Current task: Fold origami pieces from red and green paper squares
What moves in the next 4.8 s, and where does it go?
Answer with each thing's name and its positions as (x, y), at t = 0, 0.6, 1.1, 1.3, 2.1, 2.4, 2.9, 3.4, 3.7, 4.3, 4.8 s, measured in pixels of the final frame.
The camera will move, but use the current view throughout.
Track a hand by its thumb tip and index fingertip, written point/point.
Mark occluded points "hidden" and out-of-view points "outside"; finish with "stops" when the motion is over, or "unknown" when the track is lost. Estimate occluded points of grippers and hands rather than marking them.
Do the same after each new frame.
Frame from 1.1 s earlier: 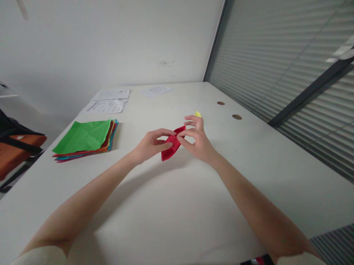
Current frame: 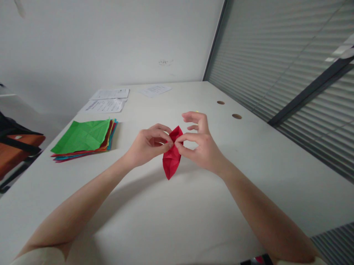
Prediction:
red origami boat: (172, 153) (172, 152) (173, 153) (173, 153) (176, 144) (173, 138) (173, 137) (171, 145) (171, 144) (170, 131) (168, 137)
left hand: (175, 146)/(173, 146) (174, 147)/(172, 147) (171, 143)/(172, 146) (172, 146)/(172, 148) (174, 151)/(174, 136) (171, 147)/(171, 131) (169, 135)/(170, 133) (168, 137)/(171, 141) (168, 137)/(170, 141) (171, 144)/(168, 126) (166, 148)/(168, 133)
right hand: (177, 143)/(176, 148) (176, 143)/(175, 148) (176, 143)/(175, 147) (176, 144)/(175, 148) (179, 137)/(177, 135) (176, 147)/(173, 123) (174, 144)/(172, 130) (175, 137)/(173, 139) (176, 137)/(173, 139) (174, 142)/(177, 126) (174, 146)/(173, 140)

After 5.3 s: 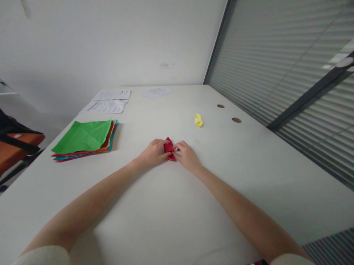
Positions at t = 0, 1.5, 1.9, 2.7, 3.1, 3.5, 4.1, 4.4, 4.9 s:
red origami boat: (169, 149) (171, 153) (171, 153) (171, 153) (175, 154) (175, 154) (172, 154) stops
left hand: (170, 153)/(171, 145) (164, 154)/(165, 152) (164, 155)/(164, 152) (165, 152)/(165, 150) (172, 159)/(178, 154) (172, 160)/(178, 155) (169, 157)/(173, 149) (168, 160)/(172, 156) (165, 153)/(165, 154)

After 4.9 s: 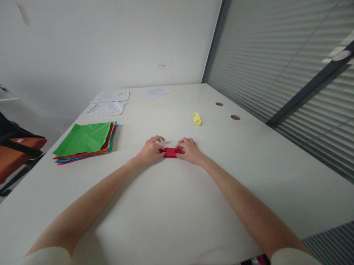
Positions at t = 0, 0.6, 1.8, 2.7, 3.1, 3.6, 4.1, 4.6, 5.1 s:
red origami boat: (171, 152) (171, 152) (170, 151) (171, 144) (165, 146) (172, 136) (207, 117) (202, 118) (203, 118)
left hand: (165, 152)/(165, 153) (165, 154)/(165, 152) (164, 149)/(165, 149) (168, 146)/(166, 134) (159, 136)/(163, 139) (156, 134)/(164, 137) (160, 139)/(165, 140) stops
right hand: (176, 155)/(176, 151) (176, 155)/(176, 151) (175, 155)/(171, 148) (173, 151)/(174, 138) (167, 158)/(169, 145) (177, 144)/(176, 145) (208, 123)/(208, 126) (204, 125)/(204, 122) (207, 123)/(207, 126)

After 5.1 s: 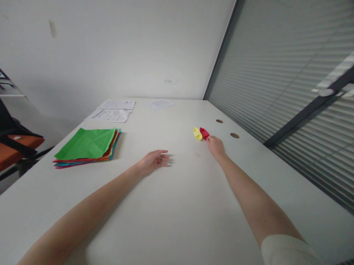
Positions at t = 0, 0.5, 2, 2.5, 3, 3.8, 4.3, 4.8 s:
left hand: (163, 153)/(167, 152) (163, 153)/(167, 153) (164, 154)/(167, 153) (164, 154)/(167, 153) (164, 154)/(167, 153) (162, 154)/(162, 153) (113, 149)/(107, 147) (102, 145)/(101, 148)
right hand: (208, 139)/(207, 142) (216, 141)/(215, 138) (199, 143)/(198, 144) (209, 142)/(213, 136) (207, 140)/(205, 139) (198, 139)/(196, 137) (170, 150)/(166, 151) (173, 155)/(168, 156)

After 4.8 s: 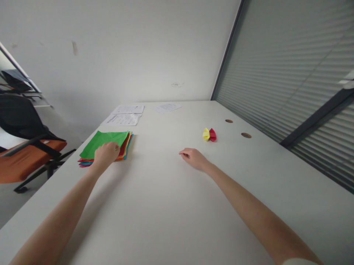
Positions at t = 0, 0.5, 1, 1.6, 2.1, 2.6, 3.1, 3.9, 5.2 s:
green paper square: (105, 144) (169, 151) (176, 169) (173, 171) (180, 169) (182, 169) (183, 172) (181, 170) (184, 171)
left hand: (117, 147)/(117, 149) (168, 174)/(171, 175) (175, 181)/(175, 170) (174, 193)/(171, 166) (168, 177)/(168, 180) (171, 181)/(172, 166) (174, 174)/(174, 170) (175, 165)/(171, 153) (161, 173)/(170, 171)
right hand: (182, 155)/(178, 156) (198, 167)/(196, 149) (186, 173)/(180, 168) (176, 167)/(176, 155) (163, 169)/(163, 161) (169, 174)/(169, 159) (185, 169)/(187, 156) (179, 165)/(183, 154) (206, 166)/(196, 165)

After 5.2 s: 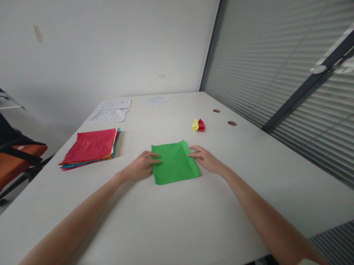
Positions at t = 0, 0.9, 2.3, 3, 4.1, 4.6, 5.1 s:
green paper square: (174, 163) (172, 144) (176, 150) (174, 155) (183, 163) (174, 162) (174, 165)
left hand: (152, 167)/(161, 164) (155, 154)/(156, 147) (148, 148)/(149, 149) (146, 148)/(146, 146) (168, 136)/(164, 133) (165, 134)/(163, 134) (165, 133)/(163, 133)
right hand: (195, 156)/(186, 156) (193, 149)/(194, 151) (201, 144)/(201, 144) (202, 146)/(200, 144) (168, 133)/(168, 135) (166, 137)/(166, 139) (164, 137)/(165, 139)

